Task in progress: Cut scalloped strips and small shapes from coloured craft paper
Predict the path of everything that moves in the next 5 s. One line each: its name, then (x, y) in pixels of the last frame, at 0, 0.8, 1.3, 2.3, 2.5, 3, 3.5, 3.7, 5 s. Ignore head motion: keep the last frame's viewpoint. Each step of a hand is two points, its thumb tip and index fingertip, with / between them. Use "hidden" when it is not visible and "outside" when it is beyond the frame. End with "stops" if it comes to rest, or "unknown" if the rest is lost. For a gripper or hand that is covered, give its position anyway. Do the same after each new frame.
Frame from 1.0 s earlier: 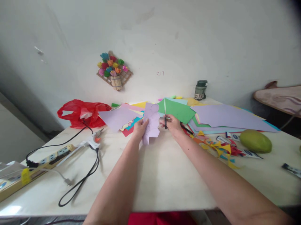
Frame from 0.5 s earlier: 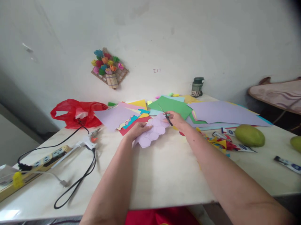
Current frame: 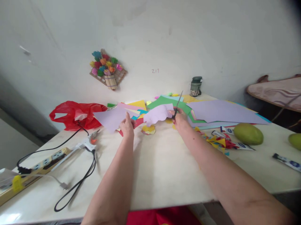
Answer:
black-handled scissors: (176, 108) (161, 116) (160, 122) (158, 125) (157, 126) stops
scalloped lilac paper piece: (158, 114) (149, 118) (139, 117) stops
right hand: (169, 111)/(173, 108) (154, 117)/(159, 115) (155, 123)/(160, 126) (152, 125)/(157, 129) (152, 125)/(156, 129) (152, 125)/(155, 129) (152, 124)/(154, 129) (151, 125)/(155, 129) (152, 128)/(158, 131)

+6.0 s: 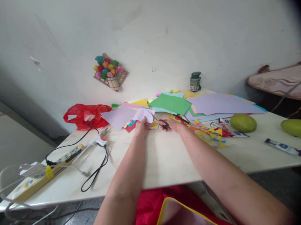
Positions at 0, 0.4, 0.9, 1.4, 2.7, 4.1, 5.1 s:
scalloped lilac paper piece: (144, 116) (144, 116) (145, 116) (145, 116) (147, 115) (150, 116) (150, 116)
left hand: (146, 116)/(146, 116) (147, 116)/(146, 116) (146, 116)/(146, 116) (145, 116)/(146, 115) (149, 116)/(147, 114) (154, 117)/(153, 118) (151, 115)/(150, 116)
right hand: (156, 122)/(161, 126) (156, 122)/(161, 126) (156, 122)/(161, 125) (157, 123)/(162, 126) (156, 121)/(161, 123) (153, 118)/(158, 123) (160, 116)/(162, 121)

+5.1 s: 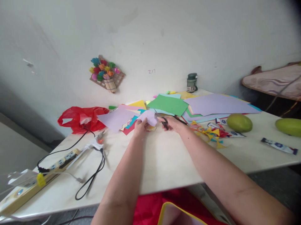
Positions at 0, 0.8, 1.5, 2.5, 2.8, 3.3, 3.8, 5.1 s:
left hand: (149, 117)/(148, 118) (145, 117)/(144, 118) (146, 117)/(144, 119) (143, 116)/(143, 119) (143, 116)/(142, 119) (141, 117)/(141, 119) (144, 117)/(144, 120) (146, 117)/(144, 120)
right hand: (158, 117)/(159, 122) (157, 124)/(159, 127) (157, 125)/(160, 129) (157, 127)/(162, 129) (157, 127)/(162, 129) (158, 128)/(160, 130) (160, 126)/(161, 128) (160, 124)/(162, 127)

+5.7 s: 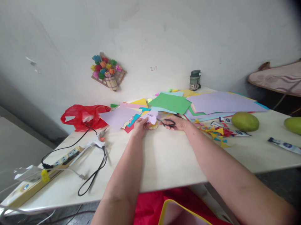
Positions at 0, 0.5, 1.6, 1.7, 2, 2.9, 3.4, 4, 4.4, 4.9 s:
left hand: (149, 117)/(145, 121) (150, 117)/(146, 120) (151, 118)/(149, 117) stops

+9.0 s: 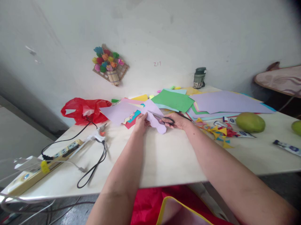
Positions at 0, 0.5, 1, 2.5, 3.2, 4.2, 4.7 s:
black-handled scissors: (165, 119) (164, 119) (164, 119) (165, 119) (163, 118) (169, 112) (168, 112)
scalloped lilac paper piece: (154, 116) (155, 116) (155, 116) (156, 115) (159, 118) (161, 118) (158, 115)
left hand: (149, 112)/(148, 115) (152, 113)/(152, 116) (152, 113)/(152, 116) (151, 112)/(151, 114) (155, 114)/(154, 117) (147, 110)/(146, 112) (141, 108)/(142, 110)
right hand: (160, 120)/(162, 123) (160, 119)/(164, 123) (160, 119)/(165, 122) (161, 119)/(168, 121) (160, 118)/(166, 121) (163, 114)/(165, 113) (162, 116)/(164, 111)

